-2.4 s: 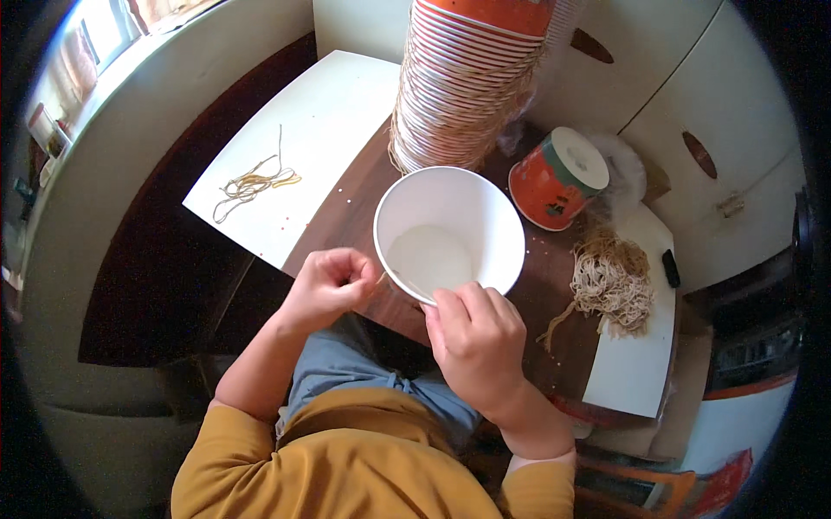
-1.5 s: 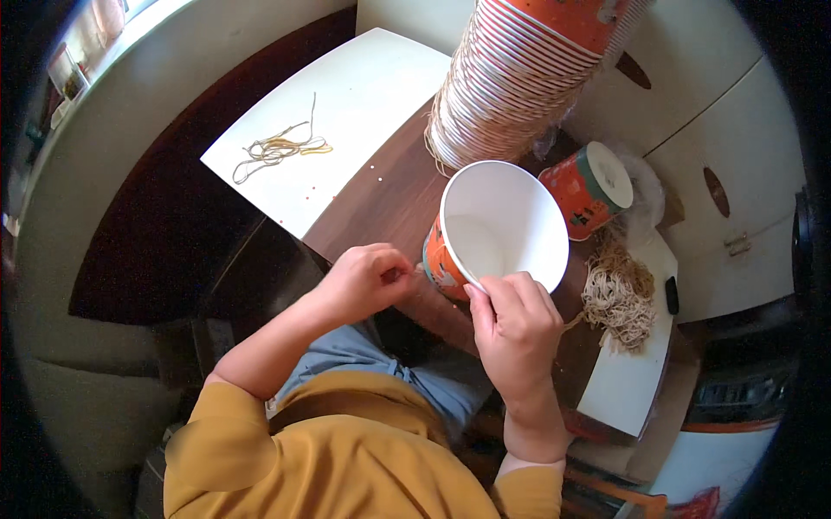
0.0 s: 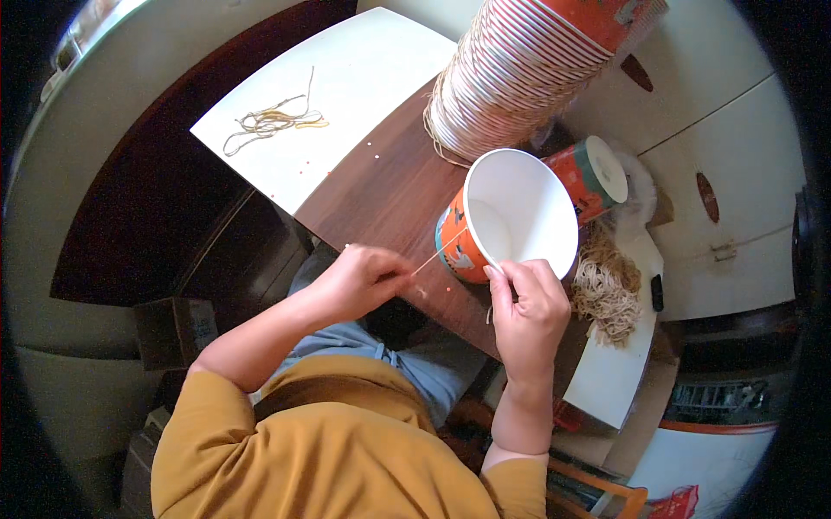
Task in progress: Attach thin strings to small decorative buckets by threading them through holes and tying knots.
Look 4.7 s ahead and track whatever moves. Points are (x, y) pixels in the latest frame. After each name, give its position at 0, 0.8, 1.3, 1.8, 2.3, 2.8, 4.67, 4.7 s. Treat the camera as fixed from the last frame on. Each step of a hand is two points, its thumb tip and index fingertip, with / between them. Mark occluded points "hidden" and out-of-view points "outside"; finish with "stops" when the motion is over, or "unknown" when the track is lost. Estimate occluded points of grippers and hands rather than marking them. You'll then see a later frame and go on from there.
thin beige string: (439, 252) (451, 231) (426, 254) (437, 237) (435, 255) (440, 261) (443, 245) (443, 244)
left hand: (409, 282)/(406, 277) (437, 245)/(436, 229) (391, 286)/(390, 292) (428, 254)/(428, 225) (399, 285)/(394, 287) (341, 305)/(340, 306) (413, 274)/(412, 268) (410, 276)/(409, 270)
right hand: (496, 272)/(505, 266) (496, 270)/(506, 265) (501, 268)/(509, 261) (502, 269)/(509, 262) (503, 269)/(510, 262) (502, 269)/(509, 262) (511, 262)/(519, 258) (511, 261)/(519, 257)

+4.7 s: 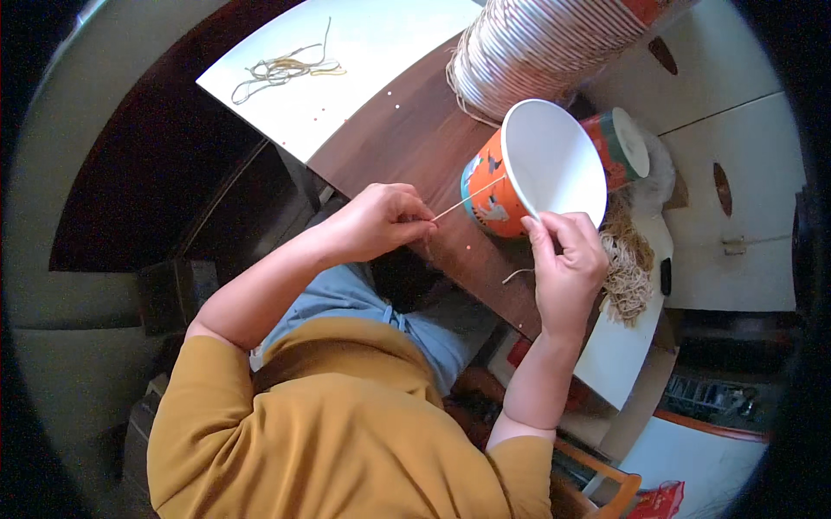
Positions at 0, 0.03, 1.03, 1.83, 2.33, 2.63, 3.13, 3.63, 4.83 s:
orange paper bucket with white inside: (539, 170) (541, 168) (548, 175) (542, 175) (538, 177) (525, 166) (522, 164) (523, 164) (503, 131)
thin beige string: (465, 200) (465, 199) (498, 244) (492, 212) (485, 212) (484, 214) (484, 217) (480, 216) (451, 168)
left hand: (431, 229)/(429, 224) (428, 231)/(427, 226) (486, 201)/(490, 208) (480, 205)/(480, 216) (472, 207)/(473, 210) (475, 217)/(474, 215) (477, 215)/(477, 215) (472, 209)/(472, 211) (440, 171)/(440, 158)
right hand: (535, 222)/(544, 218) (535, 221)/(544, 218) (465, 297)/(475, 298) (477, 234)/(476, 212) (460, 257)/(472, 238) (466, 230)/(464, 218) (468, 279)/(471, 274) (463, 248)/(463, 241) (474, 181)/(472, 168)

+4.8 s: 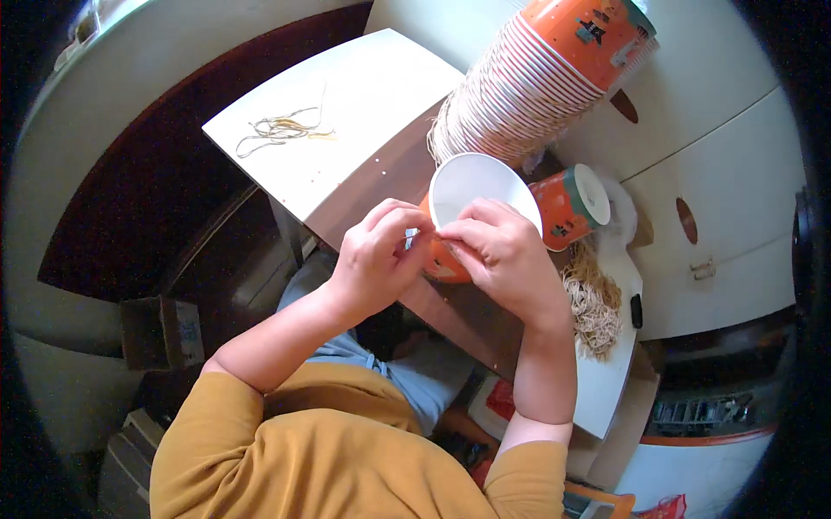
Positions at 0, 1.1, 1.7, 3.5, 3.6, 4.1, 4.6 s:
orange paper bucket with white inside: (478, 201) (472, 201) (475, 209) (472, 206) (473, 205) (466, 219) (467, 201)
thin beige string: (435, 234) (432, 233) (420, 238) (408, 240) (408, 244) (418, 258) (419, 251)
left hand: (424, 235)/(425, 224) (420, 241)/(423, 233) (411, 237)/(410, 242) (401, 240)/(401, 236) (399, 240)/(399, 238) (402, 252)/(400, 257) (404, 244)/(400, 250)
right hand: (453, 244)/(452, 233) (441, 233)/(456, 218) (427, 249)/(436, 231) (425, 257)/(423, 242) (425, 260)/(426, 246) (435, 282)/(438, 266) (441, 249)/(421, 239)

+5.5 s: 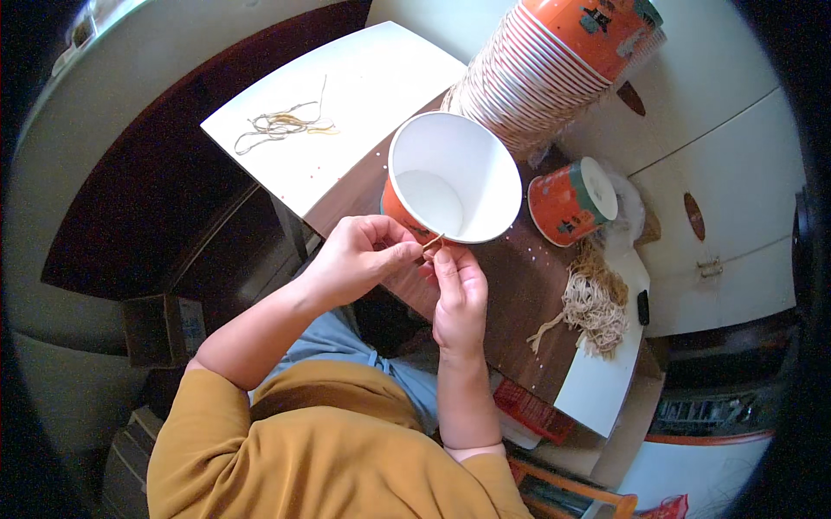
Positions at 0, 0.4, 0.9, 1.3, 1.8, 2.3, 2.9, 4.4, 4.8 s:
orange paper bucket with white inside: (452, 178) (448, 177) (450, 179) (470, 199) (507, 246) (528, 254) (519, 247) (461, 255) (454, 258)
thin beige string: (430, 244) (432, 247) (406, 260) (447, 274) (479, 301) (539, 244) (478, 259) (495, 319) (503, 308)
left hand: (414, 243)/(410, 246) (412, 254)/(416, 243) (397, 265)/(406, 258) (405, 319)/(440, 309) (406, 312)/(396, 314) (504, 239)/(481, 258) (469, 251)/(486, 239) (457, 188)/(463, 179) (456, 191)/(451, 180)
right hand: (444, 249)/(433, 248) (451, 248)/(439, 248) (421, 260)/(424, 244) (464, 252)/(467, 244) (551, 306)/(557, 290) (576, 246)/(556, 261) (530, 253)/(561, 196) (528, 255)/(531, 254) (530, 256)/(533, 256)

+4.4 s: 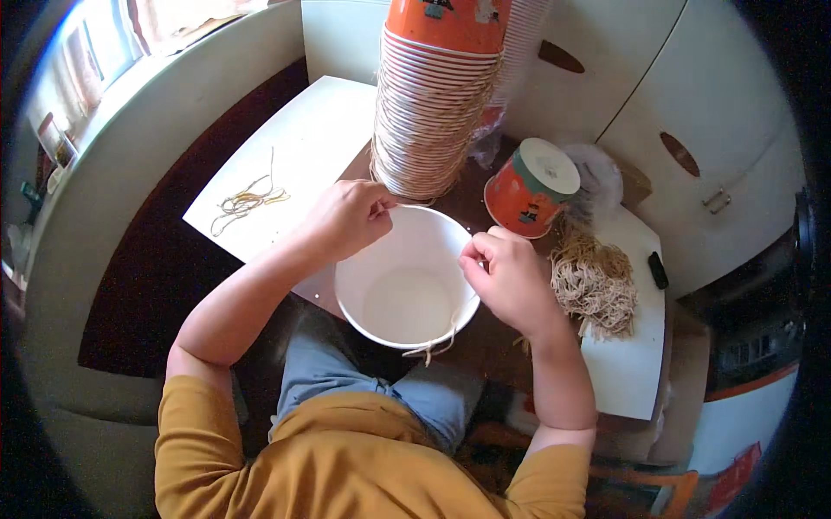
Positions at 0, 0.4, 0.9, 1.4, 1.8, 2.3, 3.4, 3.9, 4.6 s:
orange paper bucket with white inside: (406, 278) (400, 282) (405, 275) (446, 267) (449, 299) (449, 299) (445, 293) (448, 293) (459, 286)
thin beige string: (449, 331) (447, 319) (451, 318) (500, 292) (435, 271) (425, 280) (402, 266) (394, 256) (402, 278)
left hand: (382, 217)/(389, 207) (380, 220)/(377, 212) (382, 214)/(377, 212) (389, 231)/(390, 225) (407, 276)/(404, 257) (419, 283)/(418, 284) (371, 262)/(380, 254) (376, 259)/(381, 249) (382, 282)/(373, 281)
right hand: (466, 259)/(473, 257) (463, 261)/(467, 259) (465, 257)/(470, 257) (492, 246)/(495, 239) (452, 277)/(454, 274) (428, 285)/(431, 278) (412, 266)/(414, 271) (407, 259)/(410, 263) (401, 293)/(415, 270)

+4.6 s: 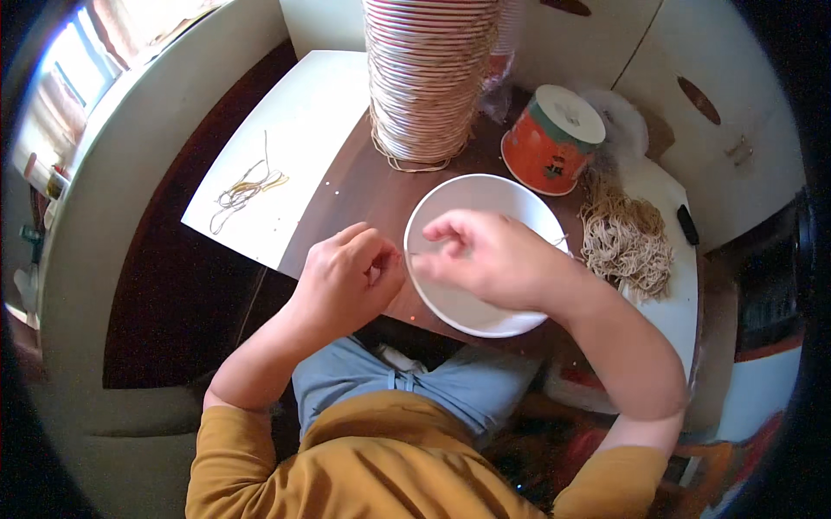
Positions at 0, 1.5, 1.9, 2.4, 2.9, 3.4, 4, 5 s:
orange paper bucket with white inside: (486, 257) (468, 265) (453, 290) (411, 230) (369, 225) (367, 227) (365, 229) (353, 225)
thin beige string: (418, 253) (397, 303) (415, 327) (406, 276) (361, 280) (365, 276) (370, 274) (352, 273)
left hand: (395, 261)/(385, 261) (398, 330)/(402, 326) (383, 348)/(384, 346) (390, 321)/(385, 312) (371, 318)/(365, 311) (371, 323)/(369, 312) (374, 330)/(374, 322) (366, 335)/(363, 328)
right hand: (418, 273)/(432, 242) (425, 332)/(425, 323) (413, 371)/(411, 361) (415, 324)/(412, 310) (390, 314)/(383, 307) (401, 315)/(387, 302) (411, 303)/(396, 306) (388, 298)/(389, 297)

